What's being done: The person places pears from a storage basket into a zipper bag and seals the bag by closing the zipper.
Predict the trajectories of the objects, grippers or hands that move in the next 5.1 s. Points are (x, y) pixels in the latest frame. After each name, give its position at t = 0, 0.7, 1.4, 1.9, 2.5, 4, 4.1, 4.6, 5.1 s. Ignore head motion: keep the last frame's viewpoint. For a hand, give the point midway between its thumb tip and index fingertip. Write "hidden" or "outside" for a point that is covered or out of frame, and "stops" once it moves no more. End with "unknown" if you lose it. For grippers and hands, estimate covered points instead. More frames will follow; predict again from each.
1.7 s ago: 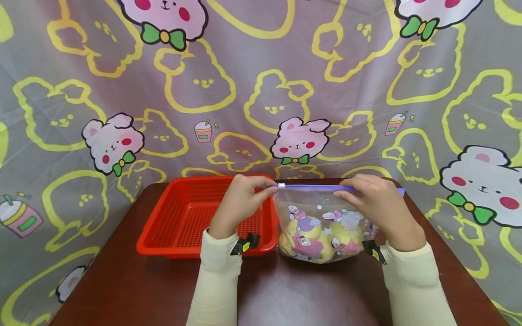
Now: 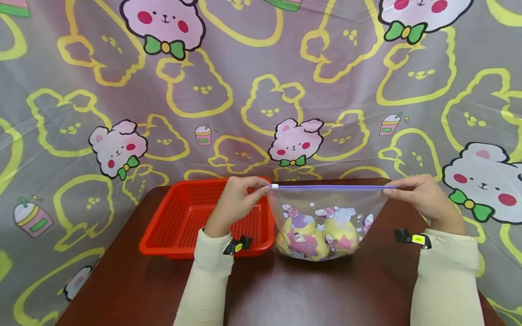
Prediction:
clear cartoon-printed zipper bag of pears: (323, 222) (328, 227) (344, 274) (339, 260) (331, 240) (327, 226) (327, 227) (326, 227) (321, 227)
left hand: (272, 190) (272, 199) (269, 235) (274, 213) (275, 190) (285, 189) (291, 194) (318, 230) (322, 234)
right hand: (385, 192) (393, 197) (423, 234) (408, 217) (378, 189) (351, 183) (349, 184) (343, 201) (328, 223)

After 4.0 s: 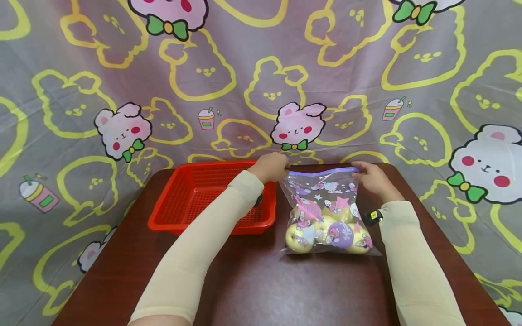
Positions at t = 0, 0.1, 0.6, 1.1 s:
left hand: (287, 174) (292, 178) (318, 214) (322, 218)
right hand: (352, 169) (351, 170) (344, 186) (328, 208)

